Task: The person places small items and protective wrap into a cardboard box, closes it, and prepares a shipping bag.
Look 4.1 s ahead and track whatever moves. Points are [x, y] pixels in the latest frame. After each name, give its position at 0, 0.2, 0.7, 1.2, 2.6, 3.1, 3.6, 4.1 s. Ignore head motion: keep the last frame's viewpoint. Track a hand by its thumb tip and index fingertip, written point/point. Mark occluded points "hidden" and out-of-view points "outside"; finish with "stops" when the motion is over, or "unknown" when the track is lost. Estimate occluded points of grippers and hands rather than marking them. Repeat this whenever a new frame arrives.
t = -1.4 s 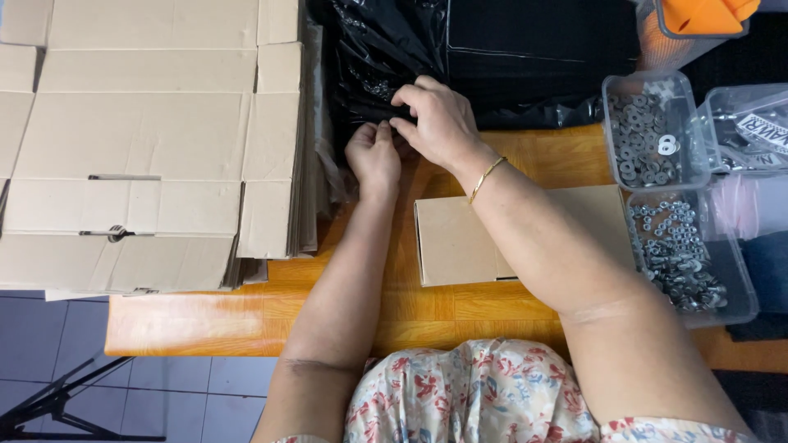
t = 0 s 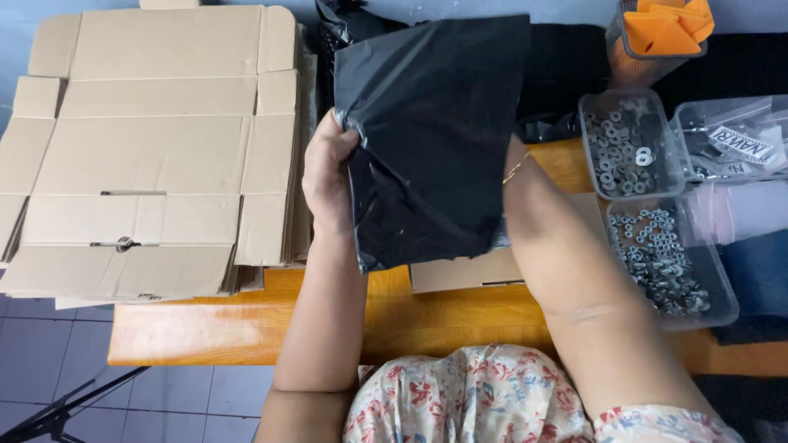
black plastic shipping bag: [431, 141] [445, 96] [459, 67] [450, 143] [466, 141] [466, 119] [447, 135] [493, 107]
left hand: [356, 136]/[365, 121] [381, 118]/[373, 99] [418, 126]/[390, 88] [434, 123]/[454, 115] [443, 134]/[443, 116] [408, 140]/[415, 135] [449, 152]/[446, 156] [378, 122]/[372, 105]
right hand: [424, 80]/[431, 96] [448, 56]/[453, 75] [461, 59]/[502, 84] [451, 168]/[473, 117] [500, 142]/[505, 141] [576, 105]/[572, 110] [476, 156]/[493, 130] [550, 116]/[549, 101]

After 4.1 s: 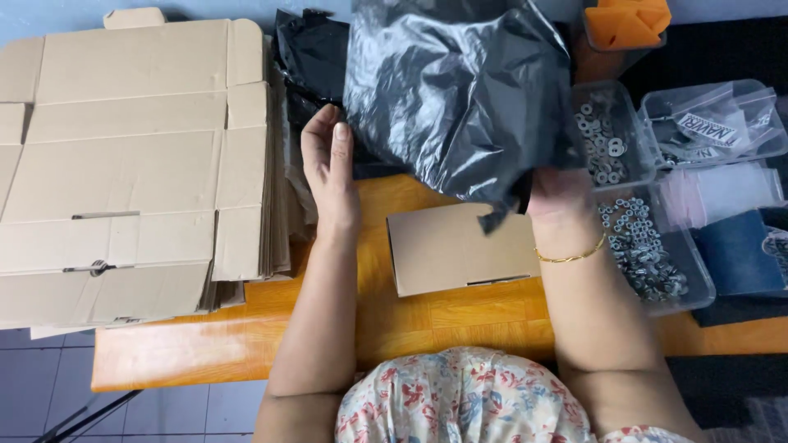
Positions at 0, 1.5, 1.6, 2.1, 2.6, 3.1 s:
black plastic shipping bag: [456, 105] [434, 122] [436, 143] [426, 152] [428, 145] [407, 157]
left hand: [342, 126]/[336, 109] [315, 122]/[314, 140] [326, 126]/[307, 125] [510, 233]/[463, 138] [433, 205]/[439, 150] [453, 197]/[422, 133]
right hand: [511, 110]/[509, 96] [520, 122]/[519, 125] [495, 153]/[497, 160] [467, 159]/[468, 140] [478, 170]/[485, 160] [415, 230]/[415, 203]

